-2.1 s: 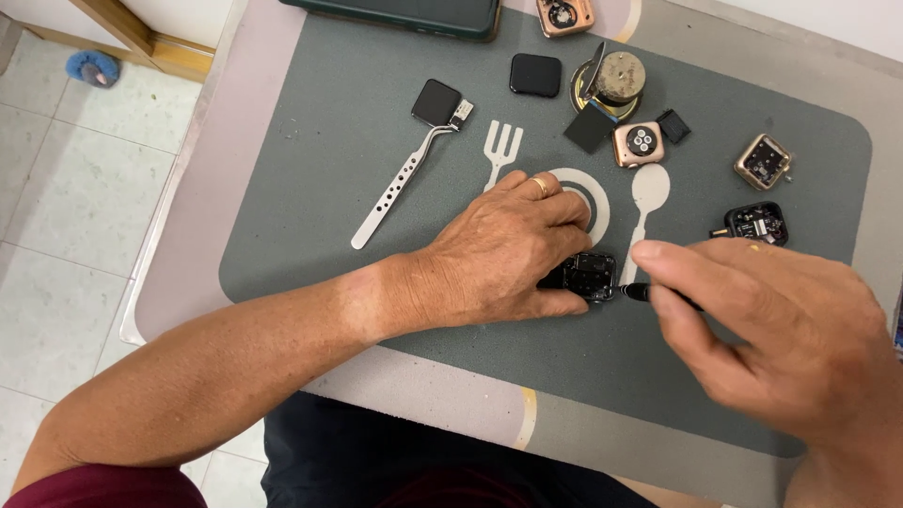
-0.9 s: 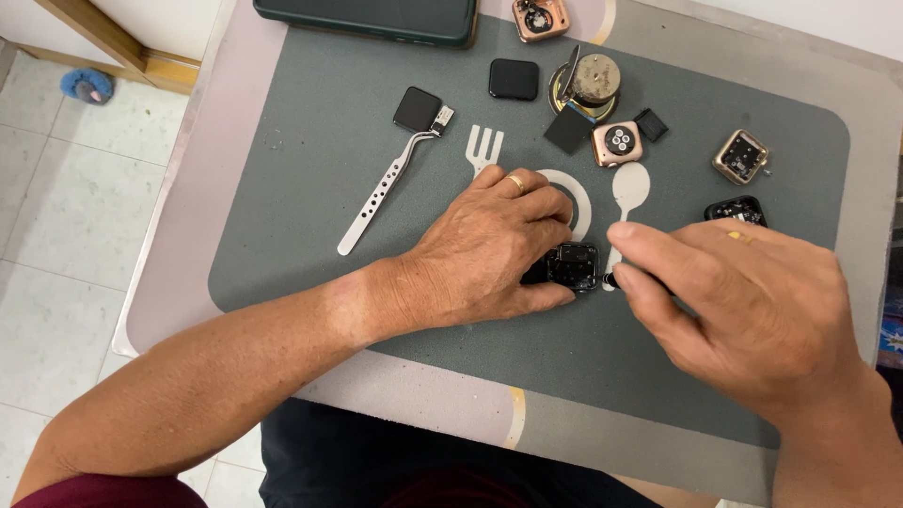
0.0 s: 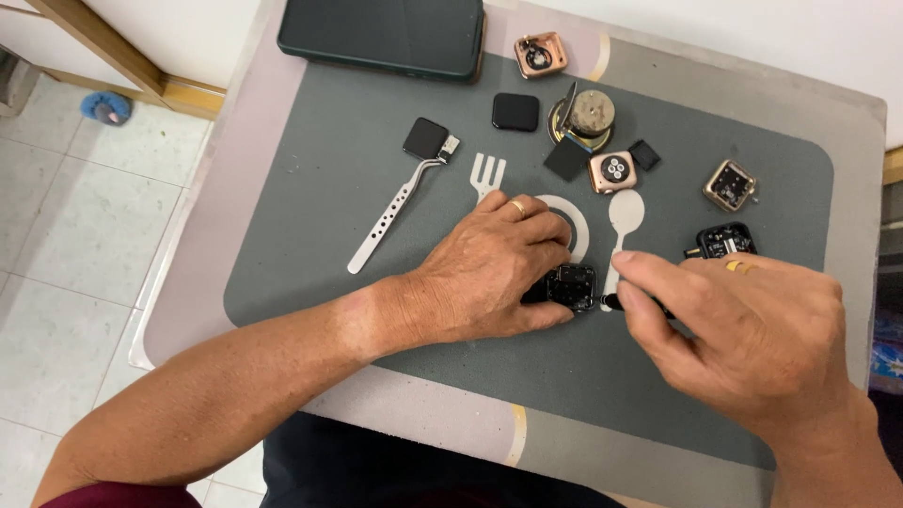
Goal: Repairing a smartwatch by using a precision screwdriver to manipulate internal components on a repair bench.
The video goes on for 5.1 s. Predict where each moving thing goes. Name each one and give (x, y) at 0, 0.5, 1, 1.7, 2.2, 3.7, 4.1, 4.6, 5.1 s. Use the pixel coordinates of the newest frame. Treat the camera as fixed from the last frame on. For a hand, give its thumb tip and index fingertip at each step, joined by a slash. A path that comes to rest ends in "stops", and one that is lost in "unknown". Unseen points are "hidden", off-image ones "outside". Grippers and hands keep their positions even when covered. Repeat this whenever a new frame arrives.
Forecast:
black precision screwdriver: (621, 302) (623, 303) (610, 304) (631, 307) (650, 310) hidden hidden hidden hidden
right hand: (637, 265)/(630, 267) (655, 283)/(623, 276) (626, 286)/(620, 291) (630, 296)/(624, 273) (643, 287)/(635, 262) (624, 304)/(598, 307) (602, 308)/(606, 303) (613, 304)/(597, 297) (628, 300)/(595, 294)

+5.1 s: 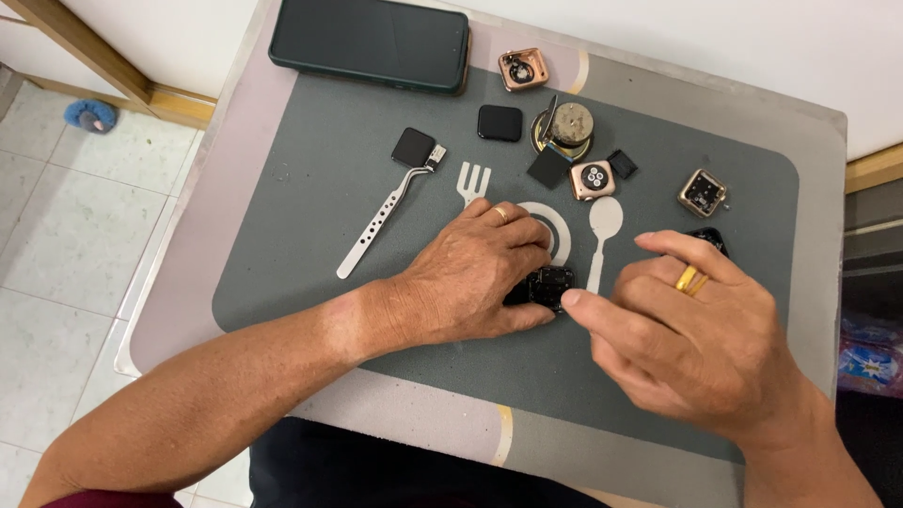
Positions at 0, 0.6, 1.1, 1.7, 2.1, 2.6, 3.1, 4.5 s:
right hand: (607, 301)/(575, 294) (609, 279)/(601, 281) (614, 289)/(599, 300) (596, 304)/(578, 306) (601, 297)/(589, 299) (596, 297)/(593, 294) (609, 290)/(581, 287) (608, 276)/(590, 272)

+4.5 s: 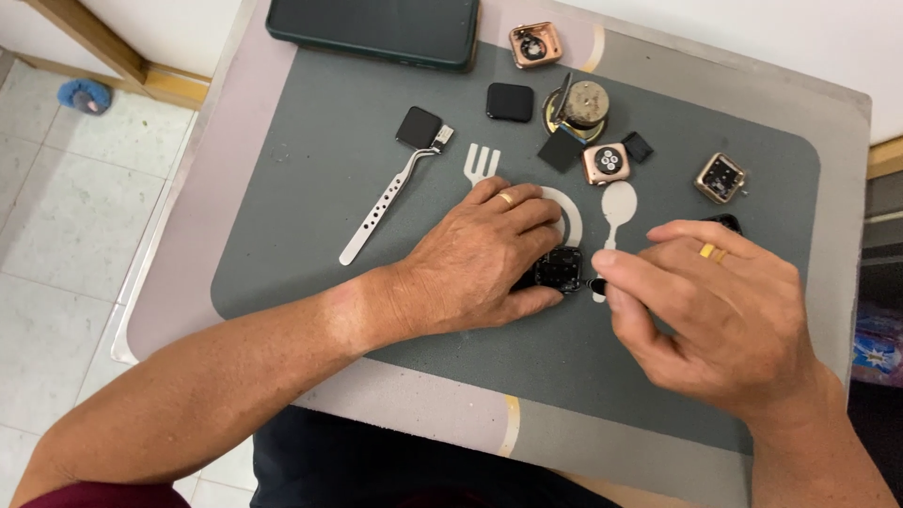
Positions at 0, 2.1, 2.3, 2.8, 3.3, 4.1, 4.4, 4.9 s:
black precision screwdriver: (600, 286) hidden hidden hidden hidden (682, 252) (665, 262) (648, 275)
opened black smartwatch body: (557, 270) (560, 270) (560, 270) (560, 270) (560, 270) (574, 248) (563, 257) (560, 263)
left hand: (560, 293)/(551, 240) outside (174, 342)/(177, 328) (55, 402)/(62, 368) (117, 390)/(117, 290) (575, 275)/(582, 219) (566, 278)/(573, 228) (563, 286)/(564, 242)
right hand: (621, 264)/(603, 259) (642, 250)/(616, 242) (638, 243)/(624, 233) (662, 245)/(636, 228) (684, 246)/(644, 232) (656, 232)/(654, 197) (643, 231)/(648, 213) (636, 250)/(629, 233)

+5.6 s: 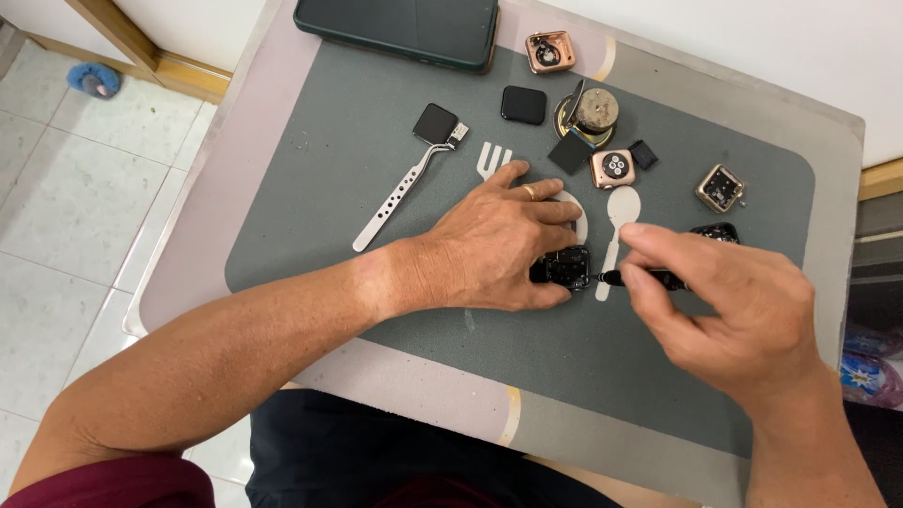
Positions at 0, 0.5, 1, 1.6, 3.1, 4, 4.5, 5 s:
black precision screwdriver: (653, 279) (652, 280) (645, 285) (647, 280) (649, 279) (640, 286) stops
right hand: (640, 257)/(635, 231) (639, 258)/(630, 235) (633, 262)/(624, 247) (638, 266)/(628, 236) (637, 257)/(627, 242) (632, 269)/(619, 250) stops

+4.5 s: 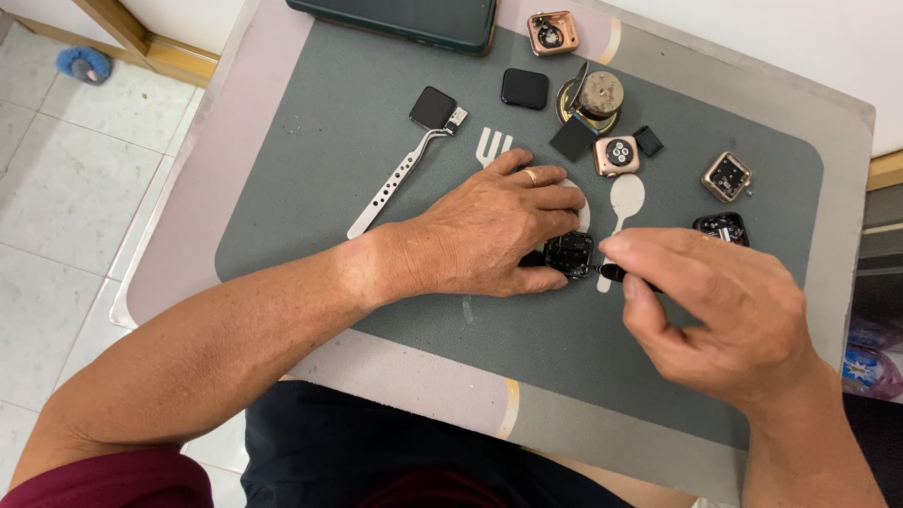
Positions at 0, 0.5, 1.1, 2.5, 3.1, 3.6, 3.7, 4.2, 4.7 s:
black precision screwdriver: (641, 279) (644, 277) (656, 270) (659, 269) (611, 267) (635, 274) (615, 270) hidden hidden
right hand: (638, 258)/(624, 242) (634, 250)/(626, 238) (631, 241)/(641, 221) (643, 244)/(636, 224) (622, 266)/(620, 239) (621, 268)/(625, 232) (622, 270)/(617, 233) (612, 267)/(613, 239) (619, 264)/(618, 233)

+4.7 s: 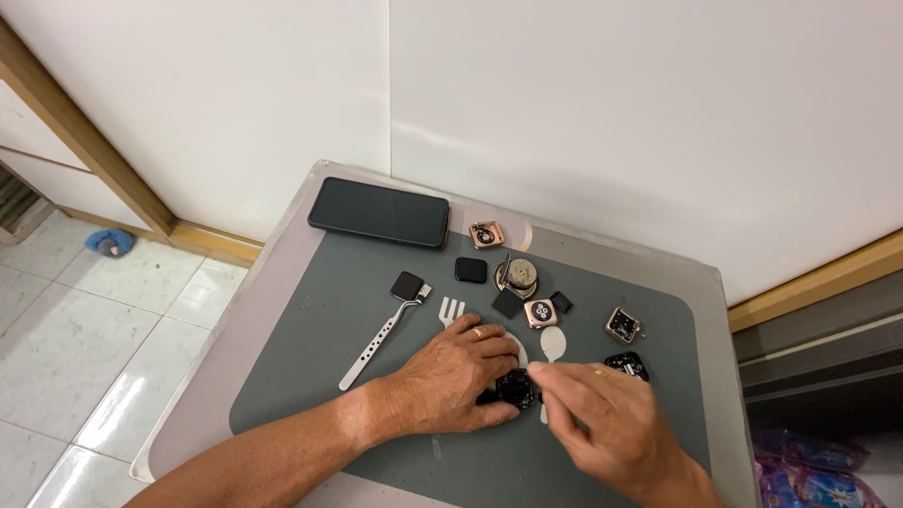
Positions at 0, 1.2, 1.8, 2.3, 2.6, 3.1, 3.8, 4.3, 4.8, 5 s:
black precision screwdriver: hidden (541, 393) (576, 386) (580, 388) (575, 390) (573, 388) (577, 386) (576, 387) (562, 392) (575, 387)
right hand: (546, 392)/(536, 369) (555, 392)/(535, 366) (569, 363)/(560, 352) (566, 362)/(565, 355) (562, 368)/(560, 359) (564, 371)/(557, 355) (567, 362)/(564, 349) (565, 366)/(561, 353) (557, 376)/(546, 366) (562, 366)/(556, 357)

